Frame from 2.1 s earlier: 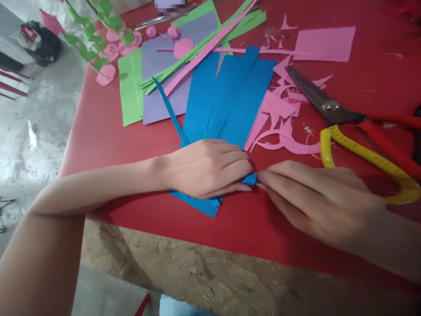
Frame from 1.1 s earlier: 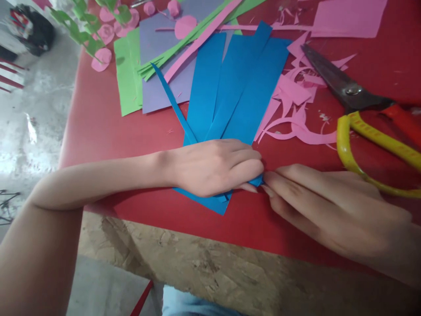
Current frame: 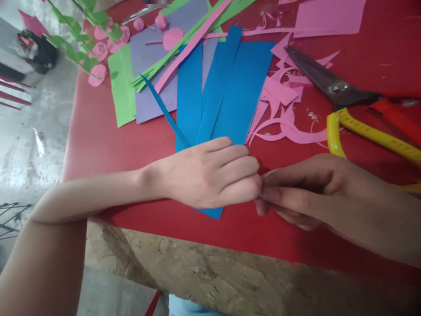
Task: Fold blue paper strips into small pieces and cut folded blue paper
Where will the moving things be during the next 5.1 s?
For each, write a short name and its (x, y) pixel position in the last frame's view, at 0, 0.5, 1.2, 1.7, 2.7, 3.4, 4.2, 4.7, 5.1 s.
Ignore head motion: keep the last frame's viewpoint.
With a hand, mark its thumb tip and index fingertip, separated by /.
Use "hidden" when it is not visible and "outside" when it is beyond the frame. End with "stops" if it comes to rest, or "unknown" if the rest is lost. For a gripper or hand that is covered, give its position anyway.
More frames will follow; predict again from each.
small folded blue paper star: (259, 181) (260, 182) (253, 177) (250, 182) (254, 187) (252, 183) (258, 185) (256, 181) (257, 180)
left hand: (249, 180)/(242, 180) (256, 192)/(256, 171) (257, 189)/(249, 168) (253, 192)/(241, 176) (251, 181)/(244, 177) (254, 191)/(245, 178) (250, 177)/(241, 172) (249, 174)/(230, 172) (246, 175)/(234, 170)
right hand: (257, 187)/(260, 216) (266, 175)/(272, 204) (271, 181)/(274, 199) (259, 191)/(268, 205) (249, 186)/(265, 210) (254, 187)/(272, 210) (267, 183)/(282, 207) (260, 180)/(283, 210) (261, 181)/(292, 208)

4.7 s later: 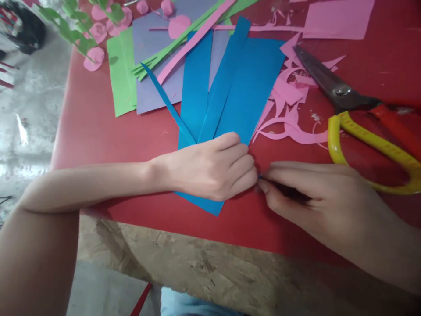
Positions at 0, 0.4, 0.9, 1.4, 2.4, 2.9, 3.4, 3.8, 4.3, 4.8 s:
small folded blue paper star: (259, 177) (260, 177) (262, 184) (263, 188) (255, 180) (250, 182) (254, 187) (256, 188) (253, 189) (249, 184)
left hand: (254, 171)/(233, 168) (251, 171)/(237, 167) (258, 189)/(260, 166) (260, 191)/(259, 176) (256, 190)/(244, 168) (250, 201)/(235, 177) (247, 189)/(240, 187) (245, 189)/(237, 188) (247, 197)/(240, 190) (250, 195)/(239, 181)
right hand: (263, 177)/(285, 206) (264, 178)/(294, 205) (282, 177)/(283, 205) (269, 177)/(289, 213) (266, 181)/(274, 200) (267, 184)/(272, 200) (272, 189)/(262, 195) (273, 187)/(259, 193) (267, 190)/(262, 199) (261, 185)/(269, 207)

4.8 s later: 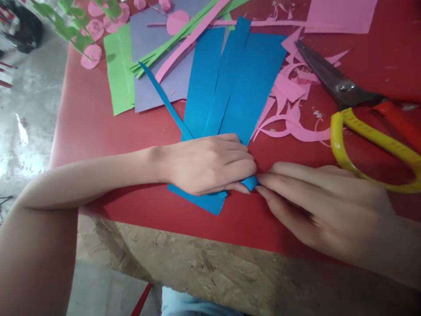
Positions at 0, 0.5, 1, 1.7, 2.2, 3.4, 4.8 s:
small folded blue paper star: (250, 183) (248, 183) (259, 176) (255, 177) (255, 180) (251, 180) (246, 180)
left hand: (251, 194)/(239, 180) (249, 195)/(237, 183) (256, 186)/(258, 168) (254, 189)/(245, 168) (256, 195)/(248, 175) (243, 180)/(238, 175) (237, 175)/(228, 177)
right hand: (262, 184)/(270, 206) (255, 180)/(266, 206) (271, 174)/(268, 187) (269, 178)/(276, 200) (266, 182)/(265, 187) (264, 184)/(266, 193) (257, 180)/(263, 200)

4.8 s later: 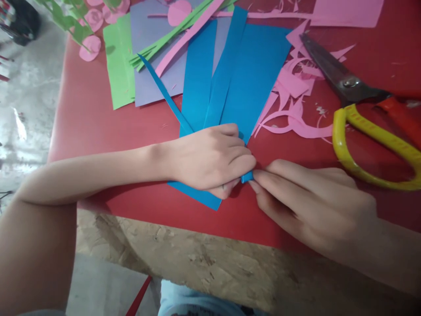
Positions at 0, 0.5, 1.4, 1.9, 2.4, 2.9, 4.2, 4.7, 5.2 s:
small folded blue paper star: (247, 176) (246, 178) (248, 177) (251, 172) (251, 173) (249, 165) (256, 157) (264, 156) (261, 165)
left hand: (237, 172)/(229, 173) (235, 175)/(231, 175) (236, 173)/(226, 177) (238, 171)/(228, 176) (242, 173)/(227, 175) (241, 164)/(225, 170) (246, 158)/(235, 162) (262, 172)/(242, 164) (260, 178)/(242, 167)
right hand: (257, 176)/(263, 196) (258, 170)/(266, 190) (263, 173)/(281, 195) (258, 171)/(265, 189) (255, 174)/(265, 191) (256, 166)/(256, 176) (268, 158)/(261, 172) (258, 164)/(271, 194) (257, 171)/(272, 199)

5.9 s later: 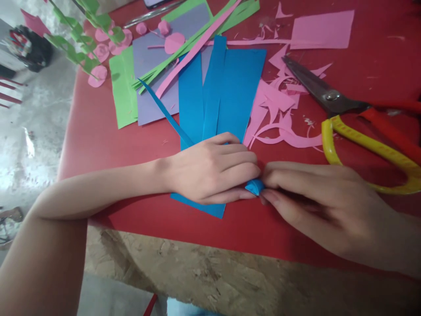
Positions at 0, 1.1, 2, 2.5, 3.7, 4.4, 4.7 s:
small folded blue paper star: (255, 186) (250, 177) (263, 156) (252, 133) (264, 160) (267, 160) (264, 151)
left hand: (256, 197)/(251, 180) (258, 193)/(239, 184) (272, 176)/(241, 158) (264, 149)/(254, 122) (270, 180)/(274, 147) (264, 169)/(246, 158) (259, 157)/(245, 150)
right hand: (263, 188)/(271, 209) (274, 176)/(261, 192) (266, 162)/(266, 183) (266, 154)/(251, 163) (271, 160)/(250, 151) (272, 162)/(261, 168) (266, 156)/(254, 164)

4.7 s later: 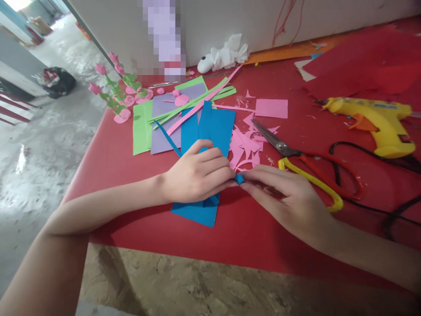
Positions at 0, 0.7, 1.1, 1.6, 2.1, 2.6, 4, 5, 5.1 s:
small folded blue paper star: (239, 178) (236, 181) (233, 183) (233, 185) (234, 186) (236, 186) (235, 189) stops
left hand: (236, 182)/(228, 177) (230, 181)/(225, 182) (229, 184)/(221, 185) (229, 185)/(219, 189) (228, 183)/(217, 193) (226, 182)/(220, 193) (233, 189)/(219, 191) (228, 188)/(217, 195) (228, 188)/(218, 195)
right hand: (240, 182)/(234, 187) (242, 183)/(239, 192) (242, 184)/(239, 191) (242, 185)/(242, 196) (243, 187)/(243, 202) (243, 187)/(245, 204) (243, 191)/(245, 201) (239, 194)/(250, 211) (239, 194)/(251, 211)

